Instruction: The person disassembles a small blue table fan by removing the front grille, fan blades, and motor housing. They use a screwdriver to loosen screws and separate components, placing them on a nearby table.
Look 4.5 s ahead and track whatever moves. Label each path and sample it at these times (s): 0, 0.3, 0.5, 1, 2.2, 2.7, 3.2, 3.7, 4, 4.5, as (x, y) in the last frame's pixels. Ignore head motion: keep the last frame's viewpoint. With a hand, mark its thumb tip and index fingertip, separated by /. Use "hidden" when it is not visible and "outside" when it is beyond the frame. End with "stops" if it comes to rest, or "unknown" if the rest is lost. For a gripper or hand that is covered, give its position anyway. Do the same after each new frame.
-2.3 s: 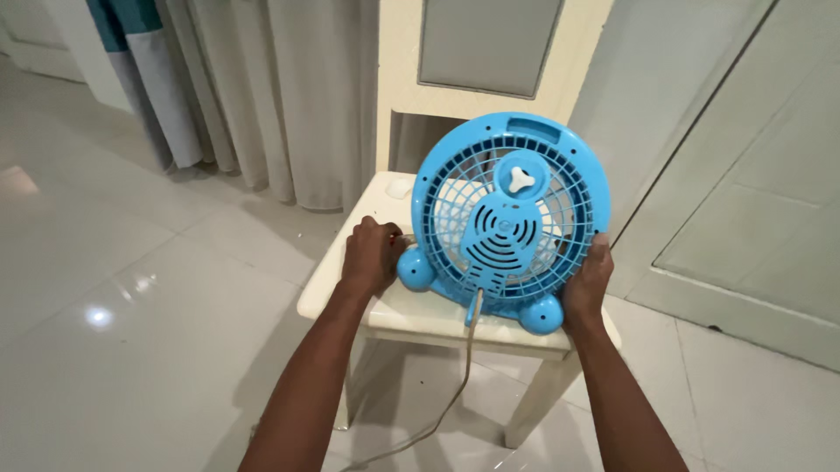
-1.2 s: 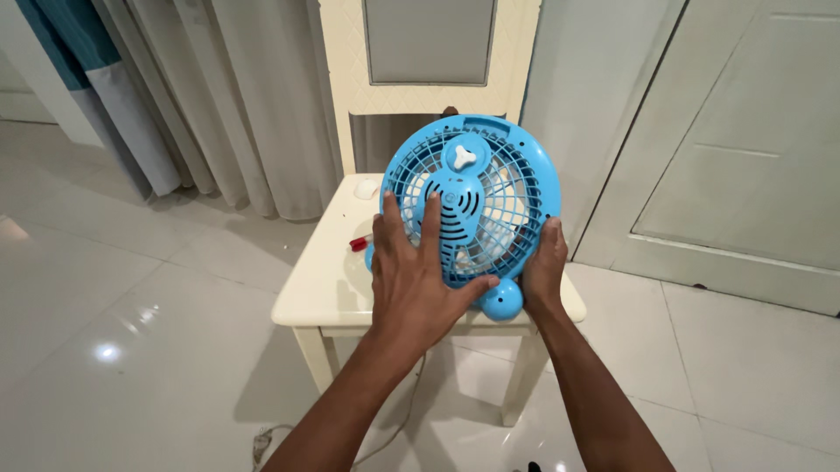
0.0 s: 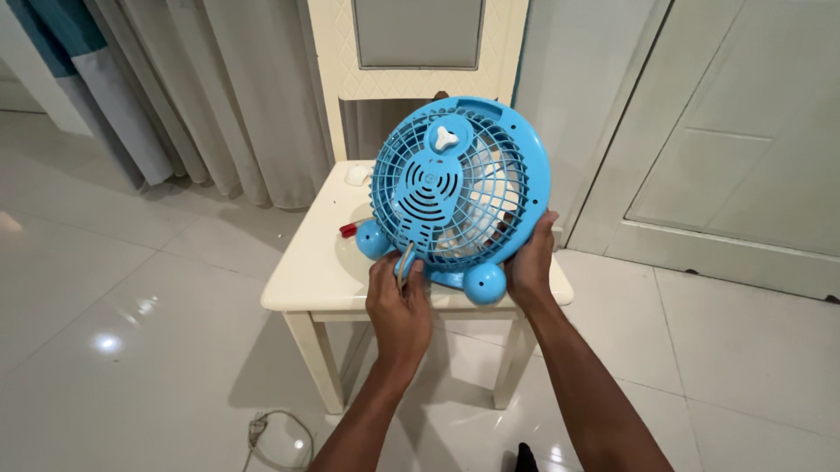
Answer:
blue fan body with rear cage: (453, 194) (450, 196) (450, 194) (449, 196) (426, 186) (411, 189) (397, 185) (406, 200) (399, 194) (406, 200)
blue spoked front grille: hidden hidden hidden hidden (498, 217) (490, 221) (489, 224) (497, 224) (501, 222) (560, 203)
white three-blade fan propeller: (483, 199) (480, 201) (481, 200) (481, 196) (442, 183) (427, 184) (415, 182) (419, 197) (414, 192) (421, 198)
left hand: (418, 262)/(410, 254) (411, 256)/(406, 251) (409, 256)/(403, 250) (402, 258)/(397, 254) (361, 246)/(365, 234) (337, 233)/(348, 227) (321, 227)/(336, 220) (326, 230)/(341, 228) (324, 230)/(339, 230) (331, 230)/(344, 228)
right hand: (556, 214)/(520, 198) (553, 213)/(517, 204) (551, 211)/(509, 205) (545, 207)/(505, 207) (542, 215)/(521, 220) (556, 223)/(552, 221) (567, 223)/(556, 225) (574, 224)/(561, 224) (578, 226)/(565, 225) (638, 233)/(620, 227)

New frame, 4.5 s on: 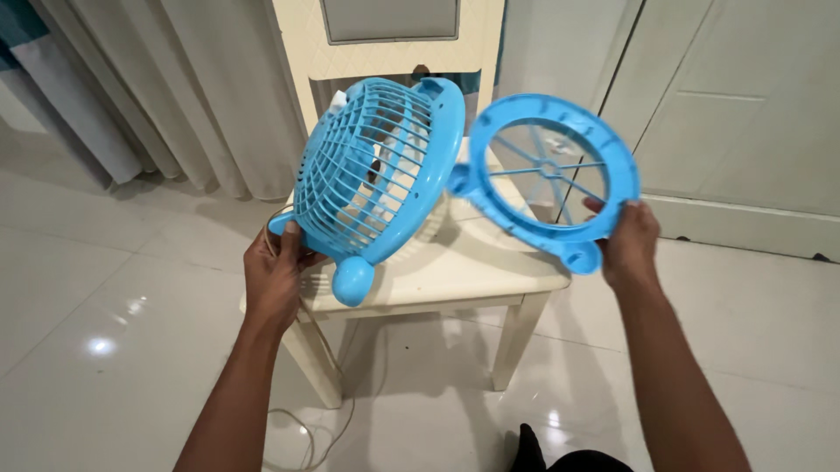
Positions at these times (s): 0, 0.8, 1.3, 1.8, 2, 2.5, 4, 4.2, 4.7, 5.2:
blue fan body with rear cage: (375, 181) (380, 183) (381, 186) (382, 188) (384, 187) (396, 185) (403, 159) (403, 157) (412, 148) (404, 143)
blue spoked front grille: (547, 174) (590, 267) (554, 328) (548, 343) (547, 345) (539, 348) stops
white three-blade fan propeller: (392, 177) (402, 175) (404, 180) (404, 183) (403, 185) (416, 194) (426, 172) (427, 170) (437, 154) (429, 144)
left hand: (292, 219)/(309, 215) (294, 218)/(311, 212) (295, 220)/(310, 219) (292, 221)/(310, 215) (295, 222)/(311, 215) (314, 217)/(322, 210) (342, 214)/(339, 200) (343, 215)/(338, 198) (353, 221)/(349, 211) (330, 200)/(334, 214)
right hand: (632, 203)/(612, 197) (616, 289)/(628, 296) (534, 360)/(558, 365) (531, 386)/(552, 377) (549, 380)/(564, 362) (552, 194)/(538, 190) (488, 184)/(494, 175) (486, 183)/(493, 172) (495, 169)/(499, 157) (483, 152)/(485, 139)

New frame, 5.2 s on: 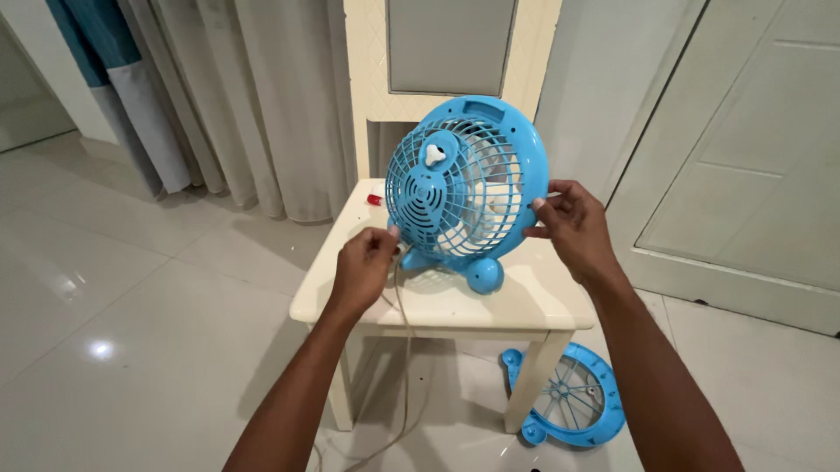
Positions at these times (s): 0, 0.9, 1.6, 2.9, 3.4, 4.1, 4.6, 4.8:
blue fan body with rear cage: (466, 186) (456, 181) (446, 182) (489, 246) (486, 240) stops
white three-blade fan propeller: (488, 189) (452, 177) (441, 181) (490, 229) (488, 226) (488, 224) (484, 227) (482, 228)
left hand: (395, 229)/(394, 242) (367, 179)/(379, 172) (372, 171)/(379, 172) (497, 285)/(491, 266) (491, 286)/(487, 268) (488, 291)/(479, 269) (406, 368)/(396, 352) (355, 422)/(354, 415)
right hand: (536, 200)/(538, 188) (536, 174)/(532, 165) (543, 177)/(524, 166) (571, 201)/(533, 200) (591, 209)/(550, 216) (593, 226)/(547, 221) (583, 230)/(548, 227) (582, 235)/(548, 230)

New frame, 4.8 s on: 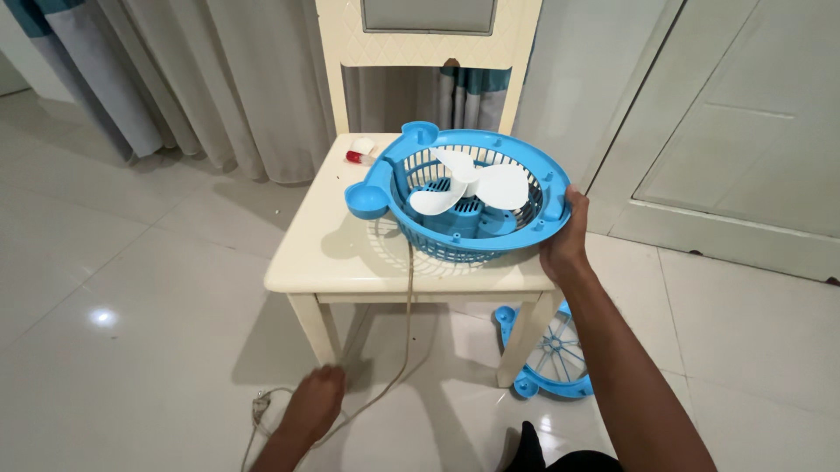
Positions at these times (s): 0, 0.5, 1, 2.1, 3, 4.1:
blue fan body with rear cage: (469, 197) (468, 198) (469, 198) (467, 196) (465, 168) (512, 120)
white three-blade fan propeller: (467, 184) (468, 185) (469, 185) (467, 180) (460, 156) (501, 137)
left hand: (344, 385)/(342, 378) (347, 402)/(342, 393) (344, 406)/(341, 401) (377, 232)/(374, 227) (365, 200)/(362, 180) (437, 243)/(439, 218)
right hand: (575, 187)/(538, 183) (573, 190)/(538, 188) (575, 190)/(537, 187) (558, 193)/(544, 194) (575, 123)/(558, 115) outside/(592, 30)

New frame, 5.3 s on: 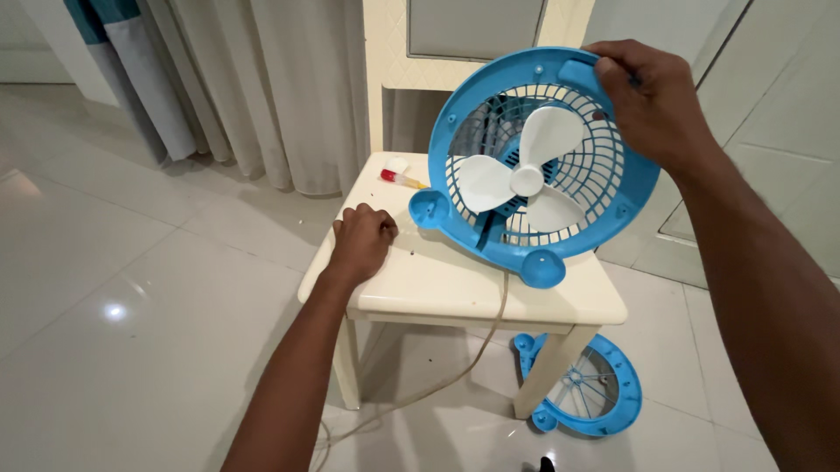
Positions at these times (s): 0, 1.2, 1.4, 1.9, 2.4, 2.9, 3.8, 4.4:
blue fan body with rear cage: (538, 160) (520, 177) (525, 172) (515, 176) (519, 172) (517, 169) (519, 165) (512, 168)
white three-blade fan propeller: (526, 181) (505, 196) (514, 193) (532, 197) (548, 190) (598, 183) (585, 179) (577, 185)
left hand: (389, 230)/(393, 234) (428, 239)/(423, 230) (426, 238)/(425, 229) (427, 251)/(424, 240) (451, 229)/(443, 194) (516, 195)/(532, 164) (509, 188)/(514, 175) (518, 196)/(513, 178)
right hand: (604, 63)/(589, 54) (551, 71)/(567, 49) (606, 149)/(668, 112) (557, 232)/(573, 211) (556, 232)/(571, 221) (540, 241)/(570, 217) (521, 259)/(556, 244) (494, 279)/(530, 210)

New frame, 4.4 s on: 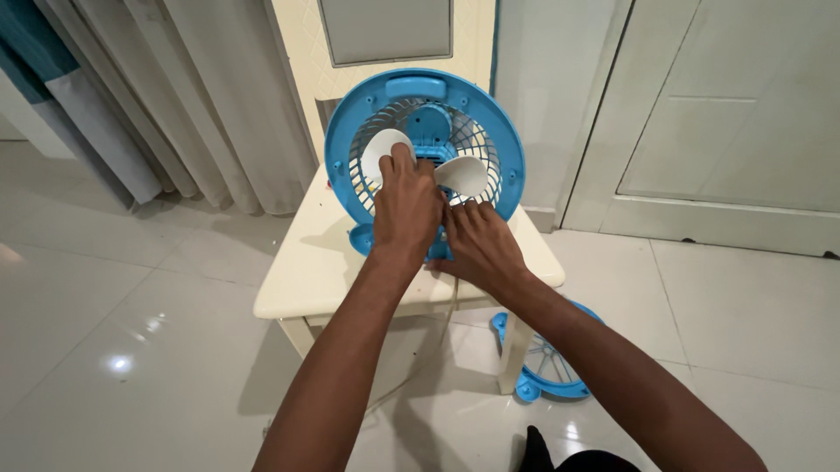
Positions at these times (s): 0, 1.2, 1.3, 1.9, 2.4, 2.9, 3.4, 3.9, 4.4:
blue fan body with rear cage: (425, 164) (472, 146) (471, 151) (452, 154) (449, 156) (446, 154) (447, 153) (451, 163) (441, 165)
white three-blade fan propeller: (419, 176) (384, 204) (342, 209) (275, 226) (315, 269) (309, 266) stops
left hand: (432, 189)/(423, 173) (412, 216)/(400, 192) (379, 222)/(365, 191) (302, 249)/(289, 210) (315, 277)/(328, 248) (350, 217)/(329, 190) (375, 202)/(371, 191) (367, 224)/(375, 199) (322, 193)/(336, 181)
right hand: (429, 272)/(450, 200) (430, 255)/(442, 215) (440, 244)/(448, 216) (445, 238)/(436, 215) (448, 238)/(435, 214) (450, 238)/(435, 215) (455, 269)/(437, 227) (491, 209)/(513, 185) (489, 206)/(505, 181)

